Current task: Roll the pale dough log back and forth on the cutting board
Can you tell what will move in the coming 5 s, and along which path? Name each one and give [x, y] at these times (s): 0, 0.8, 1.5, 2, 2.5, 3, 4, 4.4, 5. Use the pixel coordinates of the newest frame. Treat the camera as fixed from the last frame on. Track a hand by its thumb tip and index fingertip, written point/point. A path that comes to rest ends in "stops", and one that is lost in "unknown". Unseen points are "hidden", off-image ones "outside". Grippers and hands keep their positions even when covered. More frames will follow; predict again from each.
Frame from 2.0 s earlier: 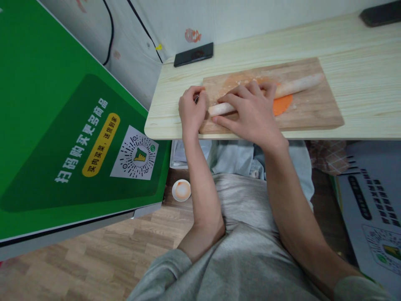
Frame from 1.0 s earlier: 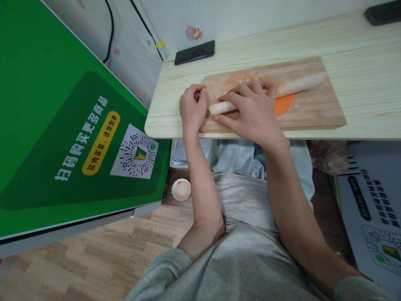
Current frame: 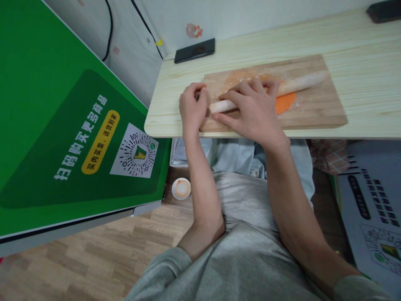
right hand: [212, 111]/[215, 102] [213, 109]/[210, 98] [212, 113]/[214, 101] [213, 112]/[211, 102] [212, 112]/[211, 101] [211, 116]/[207, 109] [212, 120]/[206, 104] stops

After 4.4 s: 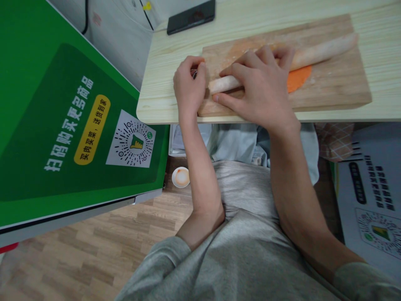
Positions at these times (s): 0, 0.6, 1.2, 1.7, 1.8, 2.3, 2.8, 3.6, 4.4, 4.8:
right hand: [212, 96]/[203, 81] [210, 99]/[206, 83] [212, 102]/[206, 82] [212, 96]/[204, 82] [211, 101]/[204, 80] [211, 97]/[206, 83] [208, 90]/[212, 82] [214, 94]/[216, 82] stops

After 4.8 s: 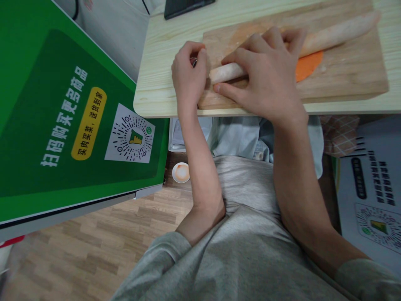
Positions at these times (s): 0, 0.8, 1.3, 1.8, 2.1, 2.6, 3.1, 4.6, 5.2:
pale dough log (rolling pin): [294, 47] [294, 49] [295, 48] [294, 48] [294, 49] [293, 50] [292, 53] [290, 55] [290, 56]
right hand: [213, 85]/[219, 71] [216, 86]/[222, 66] [215, 85]/[221, 67] [214, 83]/[217, 66] [213, 85]/[220, 66] [211, 85]/[223, 64] stops

